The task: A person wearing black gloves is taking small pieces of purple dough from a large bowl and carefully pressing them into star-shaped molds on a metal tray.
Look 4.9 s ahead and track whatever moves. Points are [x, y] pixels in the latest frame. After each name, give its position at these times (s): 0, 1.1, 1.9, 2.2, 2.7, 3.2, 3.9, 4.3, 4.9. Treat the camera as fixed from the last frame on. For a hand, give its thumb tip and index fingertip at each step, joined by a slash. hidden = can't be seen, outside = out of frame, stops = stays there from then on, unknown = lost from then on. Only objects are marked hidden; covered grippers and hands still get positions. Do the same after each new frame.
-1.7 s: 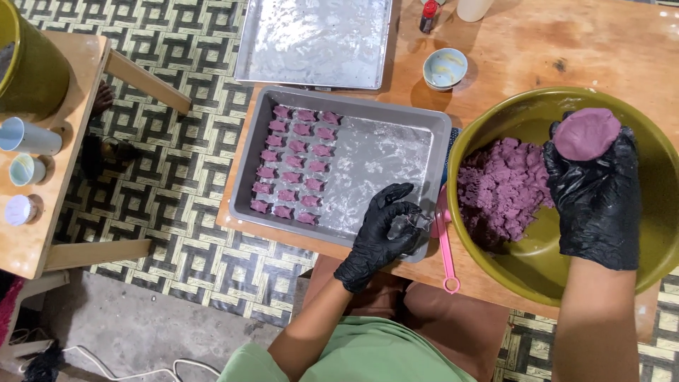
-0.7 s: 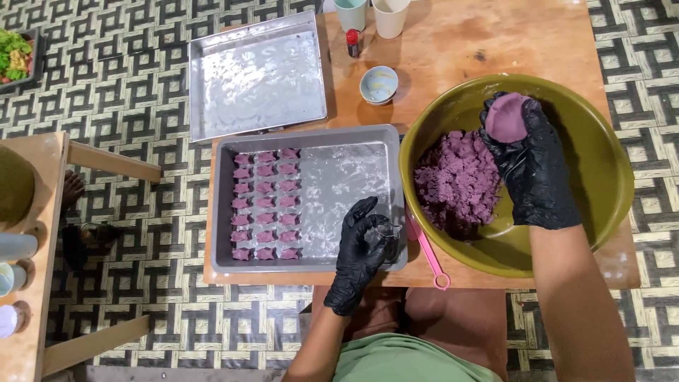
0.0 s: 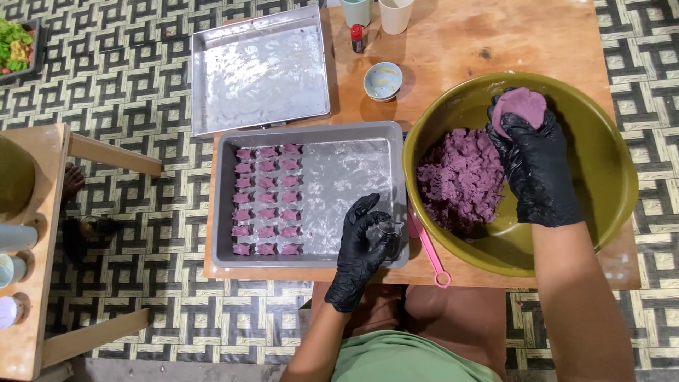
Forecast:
flattened purple dough lump: [520, 110] [528, 106] [517, 113] [507, 118] [496, 119] stops
small metal cookie cutter: [388, 229] [389, 229] [388, 229] [422, 199] [495, 134] [495, 121] stops
left hand: [388, 230]/[384, 212] [389, 232]/[385, 215] [388, 233]/[383, 214] [394, 205]/[385, 184] [507, 142]/[506, 110] [496, 130]/[494, 103] [503, 131]/[482, 90] [495, 126]/[485, 102] [499, 130]/[486, 98]
right hand: [506, 117]/[519, 93] [508, 113]/[525, 93] [544, 107]/[533, 101] [534, 102]/[519, 100] [534, 106]/[505, 99] [544, 103]/[504, 99] [544, 101]/[503, 98] [544, 96]/[502, 99] [551, 96]/[498, 96]

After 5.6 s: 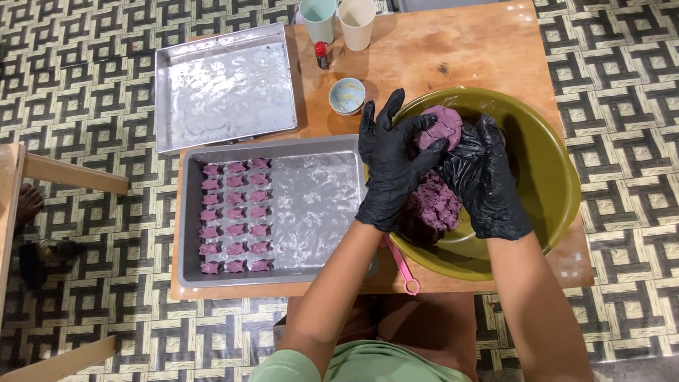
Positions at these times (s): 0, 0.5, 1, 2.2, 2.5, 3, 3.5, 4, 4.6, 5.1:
left hand: [445, 138]/[431, 111] [444, 137]/[429, 109] [452, 144]/[427, 100] [442, 129]/[420, 99] [440, 126]/[420, 97] [440, 129]/[420, 104] [437, 133]/[428, 110] [440, 136]/[431, 111] [440, 145]/[424, 107] [439, 146]/[424, 119]
right hand: [488, 112]/[444, 108] [486, 113]/[442, 110] [489, 107]/[444, 104] [472, 119]/[438, 108] [470, 121]/[439, 110] [468, 119]/[445, 103] [458, 126]/[464, 115] [434, 137]/[439, 117] [431, 132]/[432, 113] [449, 133]/[436, 120]

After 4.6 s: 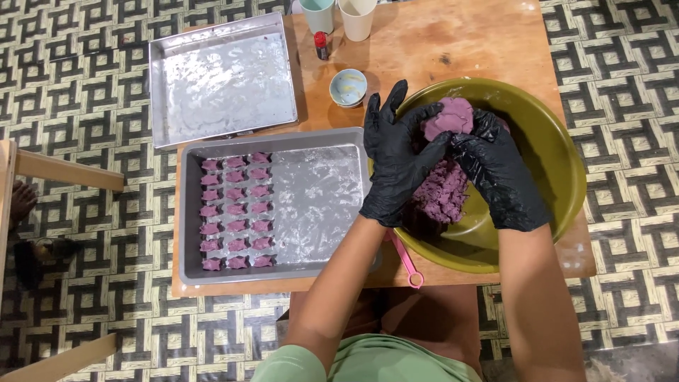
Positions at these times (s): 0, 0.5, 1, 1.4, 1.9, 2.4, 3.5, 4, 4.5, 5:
flattened purple dough lump: [449, 119] [440, 127] [443, 131] [467, 110] [486, 123] [483, 131] stops
small metal cookie cutter: hidden [437, 130] [442, 133] [438, 129] [425, 122] [430, 127] [368, 156] [255, 168] stops
small purple dough cutout: hidden hidden hidden [438, 129] [425, 122] [430, 127] [368, 156] [255, 168] stops
left hand: [446, 137]/[430, 98] [444, 139]/[430, 111] [453, 144]/[431, 94] [449, 141]/[433, 116] [432, 128]/[417, 102] [437, 133]/[424, 105] [254, 228]/[242, 204] [257, 174]/[247, 159] [265, 170]/[257, 159] [264, 168]/[250, 153]
right hand: [436, 124]/[437, 105] [454, 125]/[440, 112] [473, 120]/[457, 104] [519, 99]/[523, 76] [474, 133]/[484, 120] [429, 140]/[436, 112] [444, 158]/[431, 151] [262, 174]/[258, 163] [261, 170]/[255, 164] [259, 165]/[256, 161]

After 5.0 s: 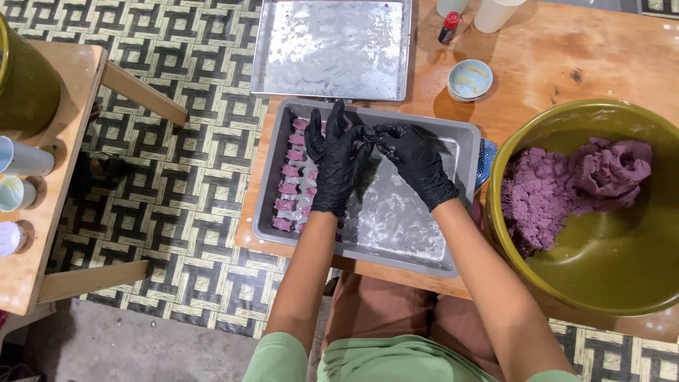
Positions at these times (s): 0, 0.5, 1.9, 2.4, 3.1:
left hand: [371, 142]/[362, 123] [363, 127]/[337, 105] [366, 141]/[362, 133] [365, 140]/[363, 132] [367, 138]/[356, 121]

